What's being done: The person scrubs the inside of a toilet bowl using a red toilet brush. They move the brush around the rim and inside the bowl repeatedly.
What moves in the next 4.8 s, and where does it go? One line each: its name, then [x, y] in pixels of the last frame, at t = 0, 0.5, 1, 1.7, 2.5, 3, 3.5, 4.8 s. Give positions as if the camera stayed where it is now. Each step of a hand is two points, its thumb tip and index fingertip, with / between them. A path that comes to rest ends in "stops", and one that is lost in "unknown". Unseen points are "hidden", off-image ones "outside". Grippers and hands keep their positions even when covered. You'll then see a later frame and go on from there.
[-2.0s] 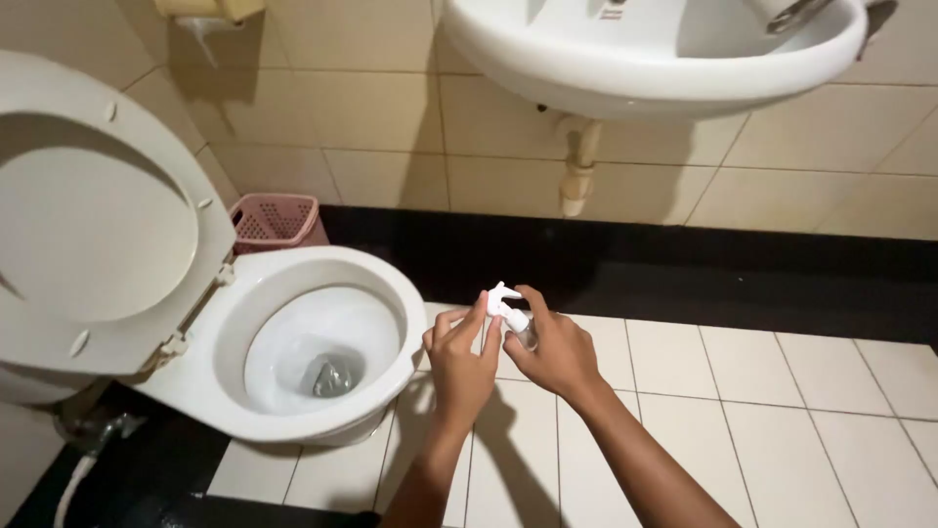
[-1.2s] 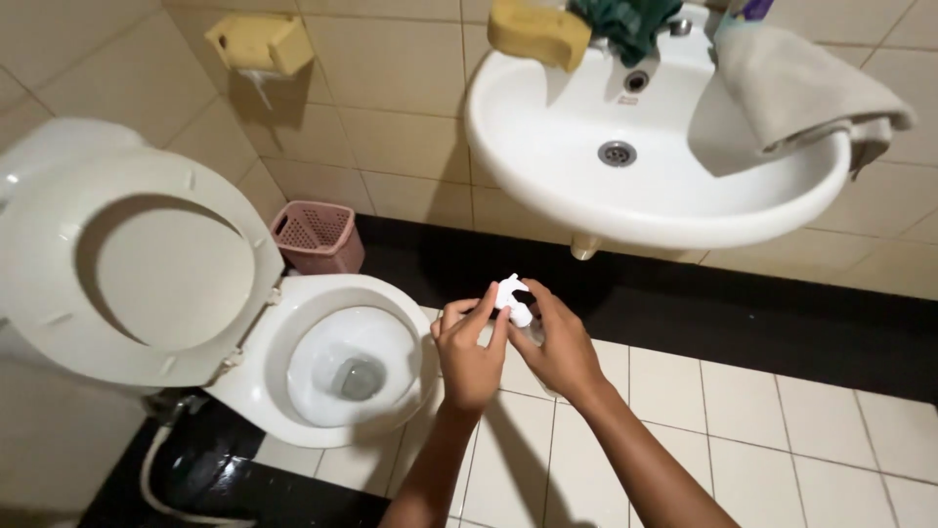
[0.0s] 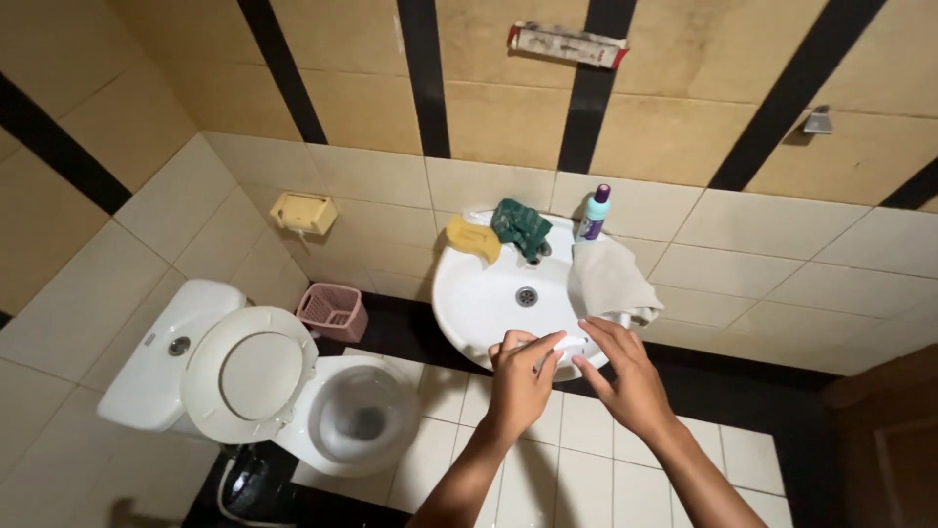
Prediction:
clear spray bottle with white trigger: [569, 352] [575, 347] [579, 297] [573, 229] [572, 214] [579, 213] [520, 230] [520, 230]
left hand: [560, 356]/[564, 336] [568, 345]/[576, 322] [570, 306]/[573, 279] [562, 250]/[571, 218] [562, 233]/[568, 202] [569, 233]/[576, 199] [566, 231]/[571, 199] [484, 305]/[451, 267]
right hand: [576, 363]/[582, 324] [586, 346]/[585, 322] [586, 296]/[589, 281] [579, 231]/[581, 220] [577, 213]/[579, 206] [584, 221]/[589, 198] [602, 222]/[614, 194] [533, 293]/[531, 244]

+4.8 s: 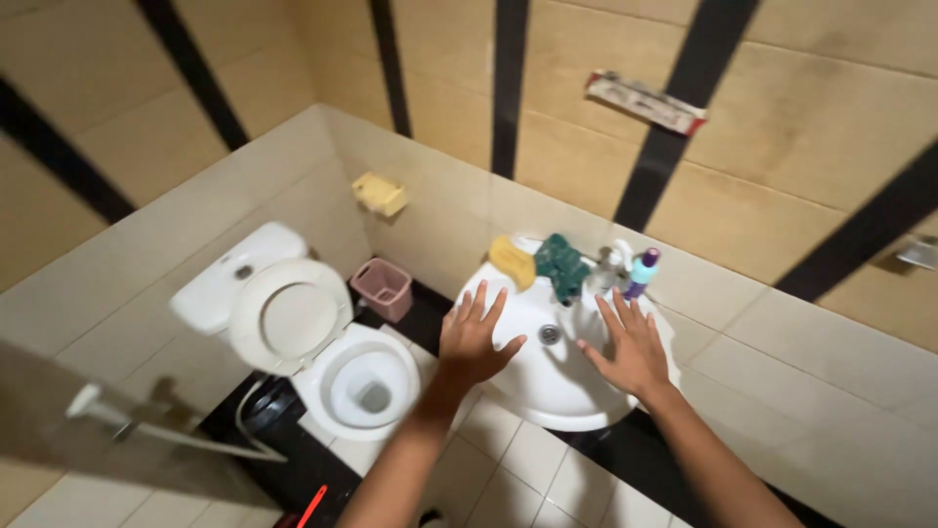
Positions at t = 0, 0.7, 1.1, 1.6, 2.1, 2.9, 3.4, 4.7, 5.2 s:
left hand: [522, 341]/[503, 290] [376, 417]/[336, 372] outside outside outside outside outside/[68, 524] [225, 509]/[199, 504] [240, 501]/[217, 495]
right hand: [580, 347]/[598, 295] [446, 378]/[445, 323] [342, 473]/[334, 409] outside/[262, 468] [256, 493]/[234, 439] [238, 436]/[204, 393] [227, 432]/[200, 387] [248, 464]/[233, 442] [254, 471]/[240, 450]

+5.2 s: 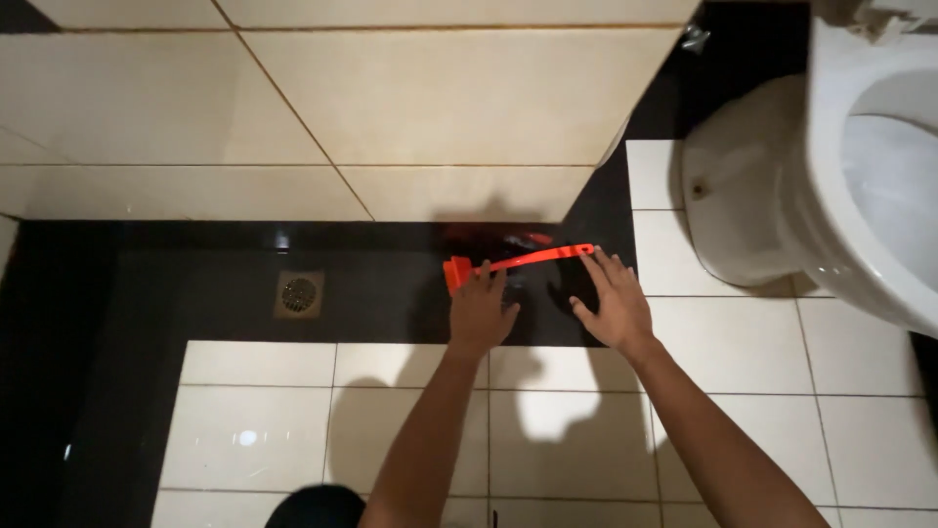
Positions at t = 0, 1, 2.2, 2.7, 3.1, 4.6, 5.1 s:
red toilet brush: [517, 261] [505, 287] [570, 370] [662, 421] [774, 488] [925, 390] outside
left hand: [514, 309]/[498, 269] [540, 332]/[535, 293] [566, 372]/[571, 362] [654, 406]/[662, 391] [732, 440]/[747, 410] [848, 385]/[867, 348] [874, 335]/[890, 302]
right hand: [570, 300]/[584, 253] [551, 319]/[557, 281] [602, 395]/[594, 365] [705, 451]/[683, 398] [756, 483]/[771, 448] [857, 435]/[886, 388] [877, 385]/[910, 339]

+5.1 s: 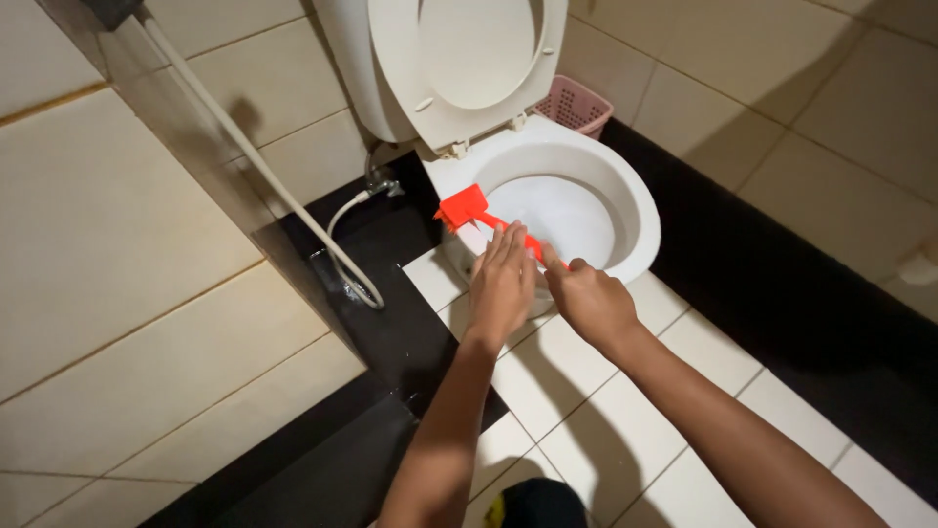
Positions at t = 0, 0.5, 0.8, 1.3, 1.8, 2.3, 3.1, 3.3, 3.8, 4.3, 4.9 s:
red toilet brush: [503, 229] [505, 191] [504, 173] [505, 166] [503, 164] [498, 161] [501, 161] [501, 163] [489, 170] [486, 169] [481, 170]
left hand: [528, 255]/[522, 229] [528, 213]/[517, 189] [526, 196]/[514, 172] [526, 189]/[514, 167] [526, 186]/[514, 165] [519, 184]/[507, 161] [522, 184]/[511, 160] [524, 188]/[513, 163] [515, 194]/[501, 170] [506, 190]/[495, 168] [504, 189]/[491, 170]
right hand: [559, 284]/[549, 243] [549, 235]/[542, 202] [551, 220]/[541, 186] [555, 215]/[539, 177] [548, 219]/[536, 179] [542, 219]/[528, 175] [543, 209]/[534, 175] [542, 206]/[534, 175] [537, 214]/[526, 182] [533, 222]/[519, 183] [525, 210]/[516, 179]

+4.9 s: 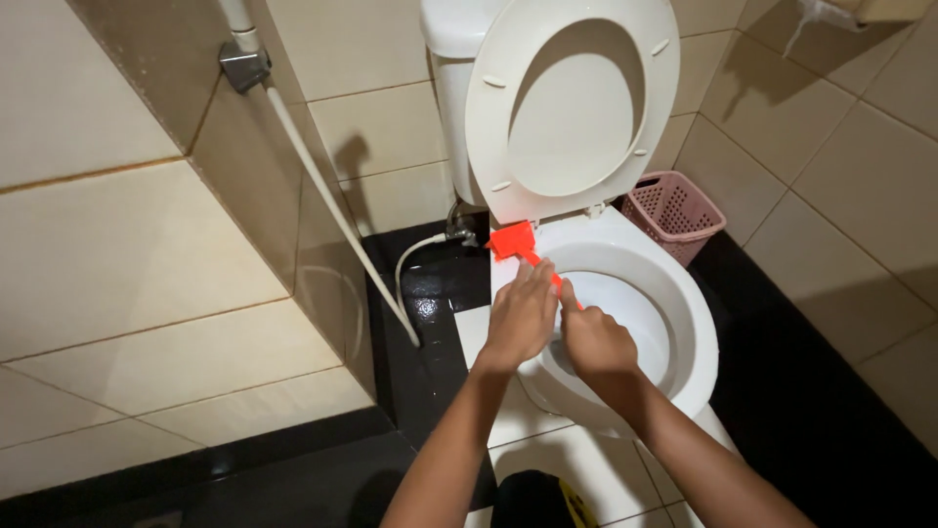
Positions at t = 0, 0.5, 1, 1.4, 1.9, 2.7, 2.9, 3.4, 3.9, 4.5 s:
red toilet brush: [536, 264] [535, 261] [532, 264] [534, 271] [536, 282] [538, 309] [538, 315] [544, 312] [546, 299] [544, 326]
left hand: [553, 291]/[548, 266] [550, 287]/[547, 262] [547, 288]/[543, 263] [551, 299]/[547, 273] [555, 315]/[552, 282] [563, 344]/[561, 312] [564, 354]/[560, 316] [575, 349]/[569, 313] [572, 330]/[567, 299] [574, 367]/[571, 329]
right hand: [569, 318]/[571, 283] [566, 322]/[567, 281] [562, 321]/[563, 281] [568, 328]/[569, 291] [574, 339]/[572, 304] [587, 368]/[584, 329] [588, 375]/[584, 337] [596, 372]/[592, 332] [590, 355]/[590, 316] [603, 392]/[599, 349]

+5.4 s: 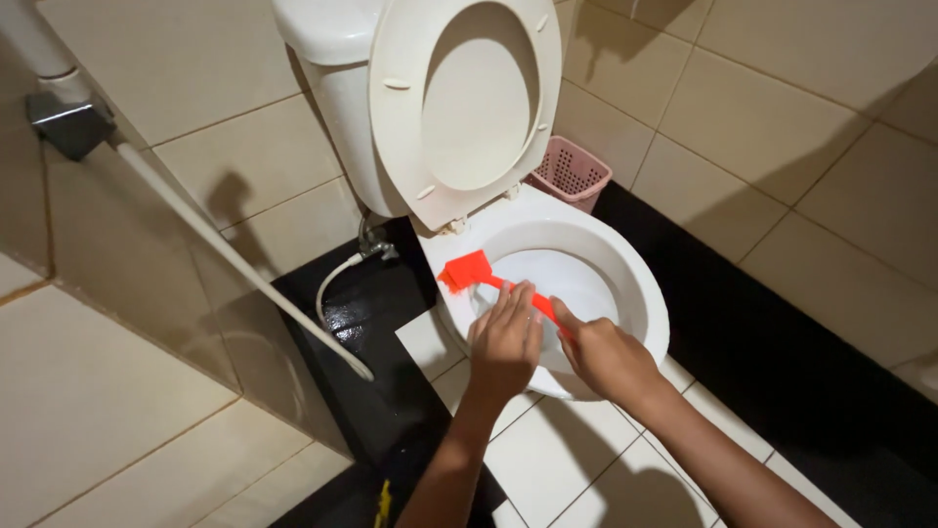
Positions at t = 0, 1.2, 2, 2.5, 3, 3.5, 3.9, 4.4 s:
red toilet brush: [510, 289] [492, 254] [480, 248] [479, 246] [479, 242] [481, 244] [480, 245] [481, 252]
left hand: [535, 318]/[529, 286] [514, 290]/[509, 257] [500, 277]/[494, 250] stops
right hand: [561, 338]/[552, 300] [534, 311]/[530, 274] [523, 303]/[518, 270] stops

